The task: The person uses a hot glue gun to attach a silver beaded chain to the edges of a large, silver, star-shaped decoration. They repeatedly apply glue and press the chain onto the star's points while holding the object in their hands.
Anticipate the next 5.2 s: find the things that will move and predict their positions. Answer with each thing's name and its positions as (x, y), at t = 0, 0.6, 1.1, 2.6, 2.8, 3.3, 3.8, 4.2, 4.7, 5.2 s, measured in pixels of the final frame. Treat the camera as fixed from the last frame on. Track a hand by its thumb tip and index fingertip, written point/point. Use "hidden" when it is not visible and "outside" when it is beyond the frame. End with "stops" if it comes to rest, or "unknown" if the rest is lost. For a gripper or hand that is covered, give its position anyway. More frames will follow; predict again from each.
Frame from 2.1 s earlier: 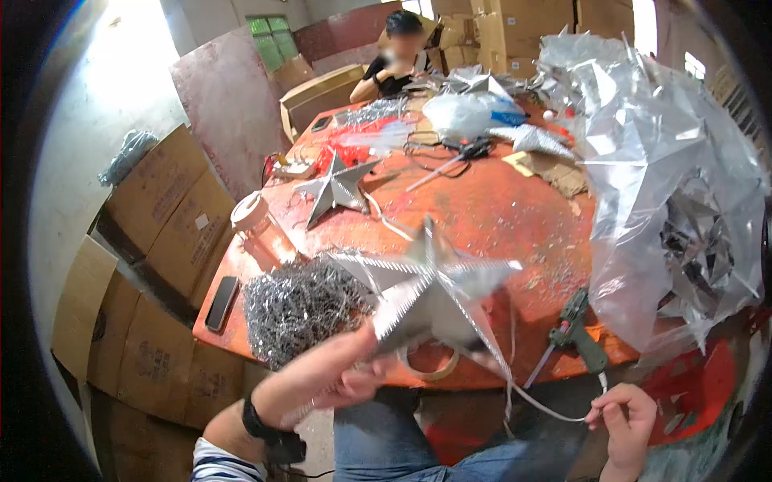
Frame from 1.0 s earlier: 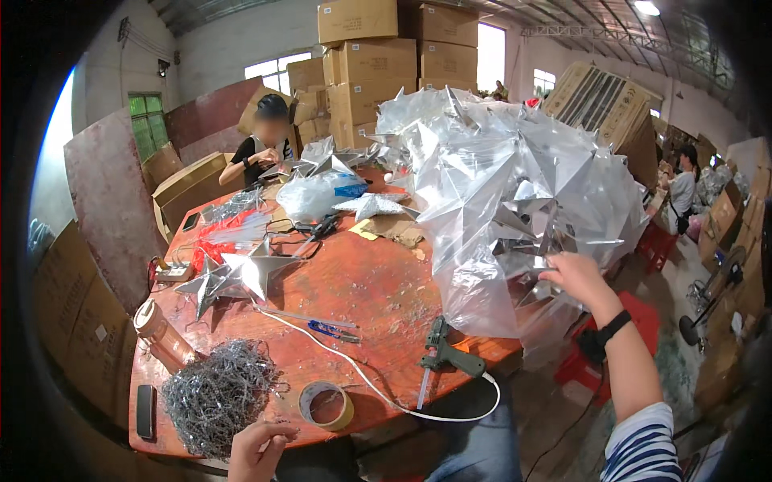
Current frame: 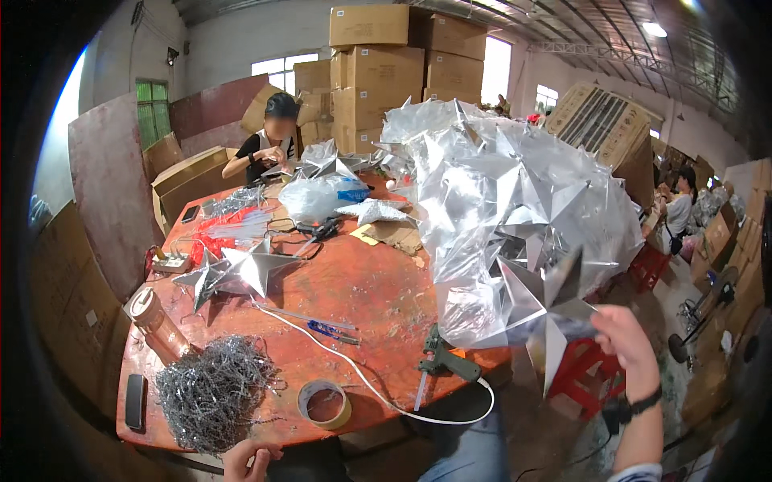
large shiny silver star: (548, 313) (314, 394) (322, 388) (320, 390) (322, 389) (321, 389) (320, 387) (321, 386) (325, 385) (312, 384)
dark green hot glue gun: (442, 354) (442, 354) (447, 353) (383, 396) (397, 409) (417, 440) (417, 454) (424, 471) (452, 365) (436, 364)
left hand: (264, 449)/(274, 451) (257, 452)/(213, 411) (287, 444)/(268, 411) (287, 449)/(268, 410) (288, 449)/(269, 409) (287, 451)/(267, 409) (286, 447)/(265, 408) (288, 443)/(266, 407) outside/(314, 464) (295, 451)/(282, 431)
right hand: (594, 314)/(582, 317) (380, 400)/(378, 399) (456, 374)/(459, 343) (387, 412)/(403, 386) (394, 404)/(402, 395) (424, 424)/(422, 416) (425, 441)/(422, 434) (435, 454)/(431, 449) (456, 391)/(471, 363) (468, 369)/(462, 354)

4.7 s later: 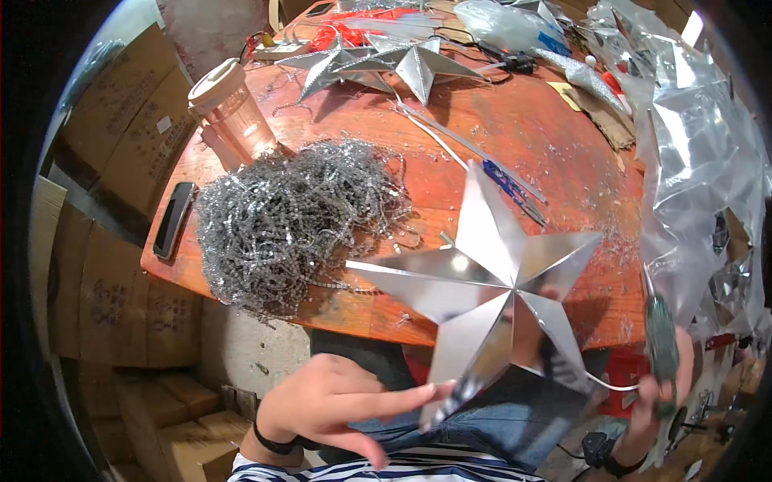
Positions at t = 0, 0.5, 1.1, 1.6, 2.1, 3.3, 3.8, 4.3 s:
dark green hot glue gun: (660, 343) (609, 307) stops
silver beaded chain strand: hidden hidden (455, 412) outside (553, 460) (558, 429) (562, 427) (565, 414)
left hand: (389, 458)/(424, 399) (385, 344)/(381, 311) (460, 477)/(468, 470) outside (530, 469)/(552, 439) (538, 457)/(553, 448) (547, 429)/(565, 403) (525, 409)/(544, 390)
right hand: (644, 377)/(657, 342) (630, 333)/(636, 313) (503, 461)/(499, 436) outside (551, 481)/(562, 475) (570, 435)/(569, 423) (562, 447)/(570, 440) (575, 441)/(585, 431)

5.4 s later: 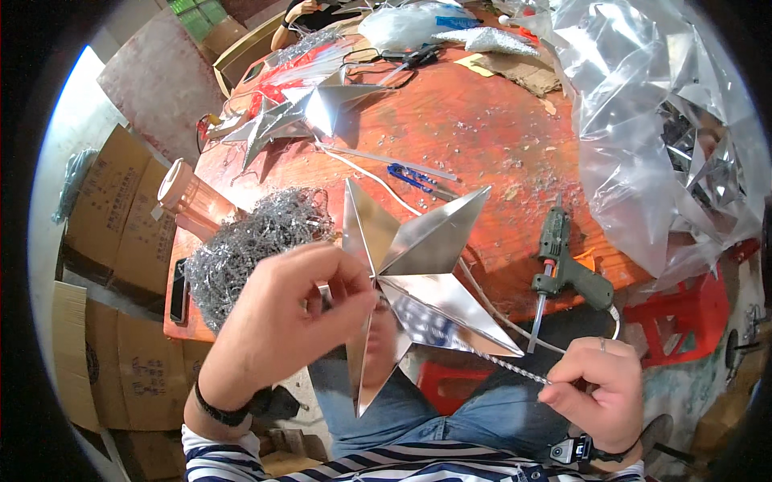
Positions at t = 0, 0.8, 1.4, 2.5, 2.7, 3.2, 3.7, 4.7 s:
silver beaded chain strand: (470, 349) (453, 319) (458, 321) (453, 323) (454, 324) (451, 319) stops
left hand: (364, 300)/(355, 296) (369, 268)/(366, 247) (373, 279)/(366, 253) (370, 277)/(359, 252) (372, 277)/(359, 252) (368, 275)/(372, 257) (370, 300)/(384, 270) (366, 289)/(340, 219)
right hand: (530, 400)/(552, 393) (518, 384)/(544, 378) (538, 375)/(551, 375) (535, 367)/(539, 373) (531, 368)/(538, 372) (526, 364)/(533, 368) (529, 366)/(534, 367) (533, 360)/(534, 356)

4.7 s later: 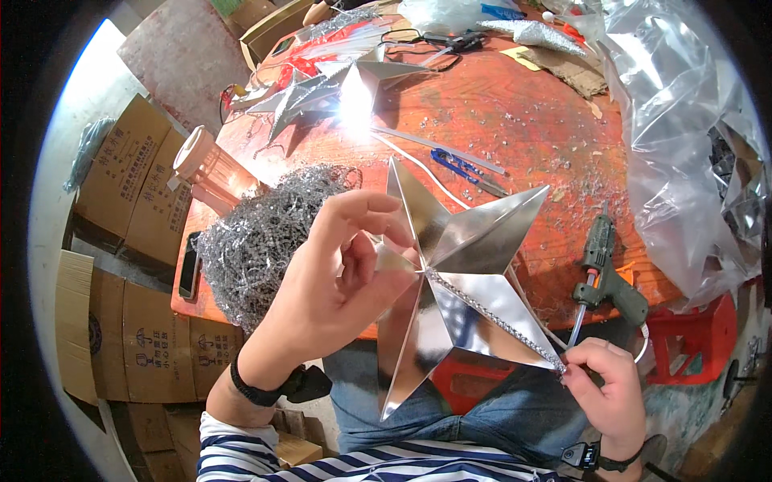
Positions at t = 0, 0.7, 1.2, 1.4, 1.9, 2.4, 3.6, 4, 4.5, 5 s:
large shiny silver star: (426, 271) (426, 271) (426, 271) (426, 271) (431, 270) (437, 268) (453, 277) stops
dark green hot glue gun: (603, 272) (603, 272) (603, 272) (603, 272) (601, 271) (665, 294) (542, 339) (567, 373) (564, 406) (562, 440)
silver beaded chain strand: (496, 319) (499, 323) (498, 321) (497, 319) (514, 286) stops
left hand: (409, 285)/(387, 204) (416, 279)/(413, 221) (406, 256)/(414, 222) (335, 201)/(358, 184) (425, 414)/(417, 327) (475, 407)/(453, 315) (300, 285)/(292, 287) (296, 283)/(287, 281) (294, 283)/(290, 275) (293, 281)/(292, 272)
right hand: (565, 371)/(567, 367) (566, 373)/(567, 366) (564, 370)/(565, 364) (570, 371)/(569, 362) (609, 317)/(625, 268) (637, 325)/(660, 284) (538, 423)/(580, 317) (562, 416)/(591, 351) (563, 432)/(578, 379) (580, 416)/(578, 403)

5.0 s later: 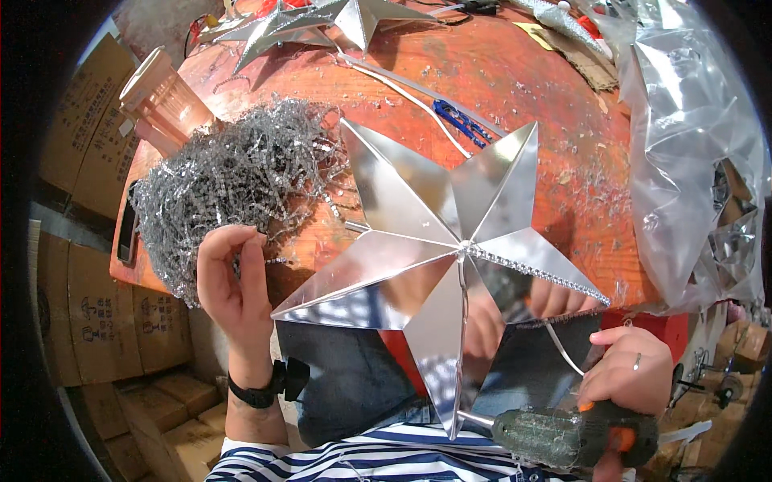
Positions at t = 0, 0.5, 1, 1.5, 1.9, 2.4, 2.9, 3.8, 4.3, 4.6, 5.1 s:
dark green hot glue gun: (569, 437) (554, 455) (642, 262) (610, 253) (633, 260) stops
silver beaded chain strand: hidden hidden hidden hidden (100, 67) (566, 36) hidden (542, 334) (521, 326) (521, 313) (517, 315)
left hand: (247, 243)/(247, 232) (241, 249)/(250, 236) (349, 443)/(362, 392) (269, 223)/(263, 211) unknown
right hand: (581, 412)/(578, 399) (568, 426)/(569, 416) (632, 285)/(650, 260) (637, 293)/(647, 268) (692, 323)/(704, 287) unknown

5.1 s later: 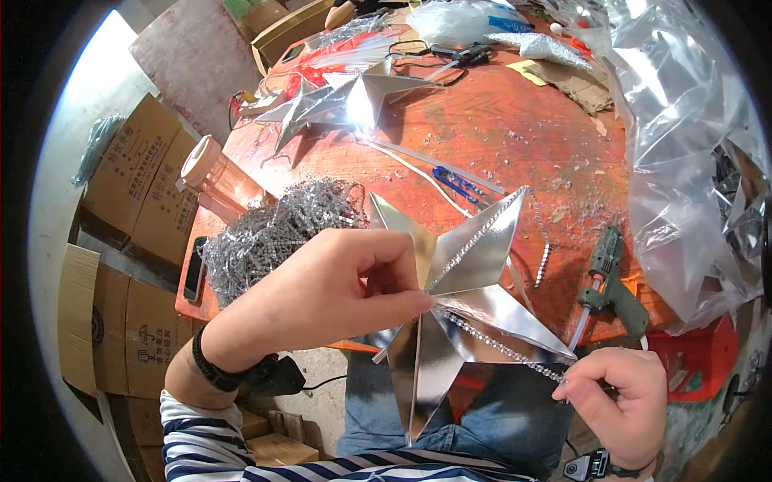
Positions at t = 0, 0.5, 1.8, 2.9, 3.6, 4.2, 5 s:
large shiny silver star: (428, 296) (428, 296) (428, 296) (428, 296) (441, 303) stops
dark green hot glue gun: (609, 283) (609, 283) (609, 283) (605, 279) (532, 349) (487, 334) (516, 418)
silver beaded chain strand: (499, 346) (496, 343) (501, 335) (493, 320) stops
left hand: (419, 308)/(396, 302) (425, 292)/(414, 283) (419, 298)/(393, 279) (289, 292)/(311, 270) (360, 394)/(341, 310) (346, 391)/(343, 319) (347, 382)/(344, 316)
right hand: (566, 382)/(568, 392) (565, 382)/(567, 391) (576, 362)/(574, 368) (610, 315)/(628, 272) (574, 418)/(594, 332) (556, 378)/(567, 330) (575, 397)/(560, 391)

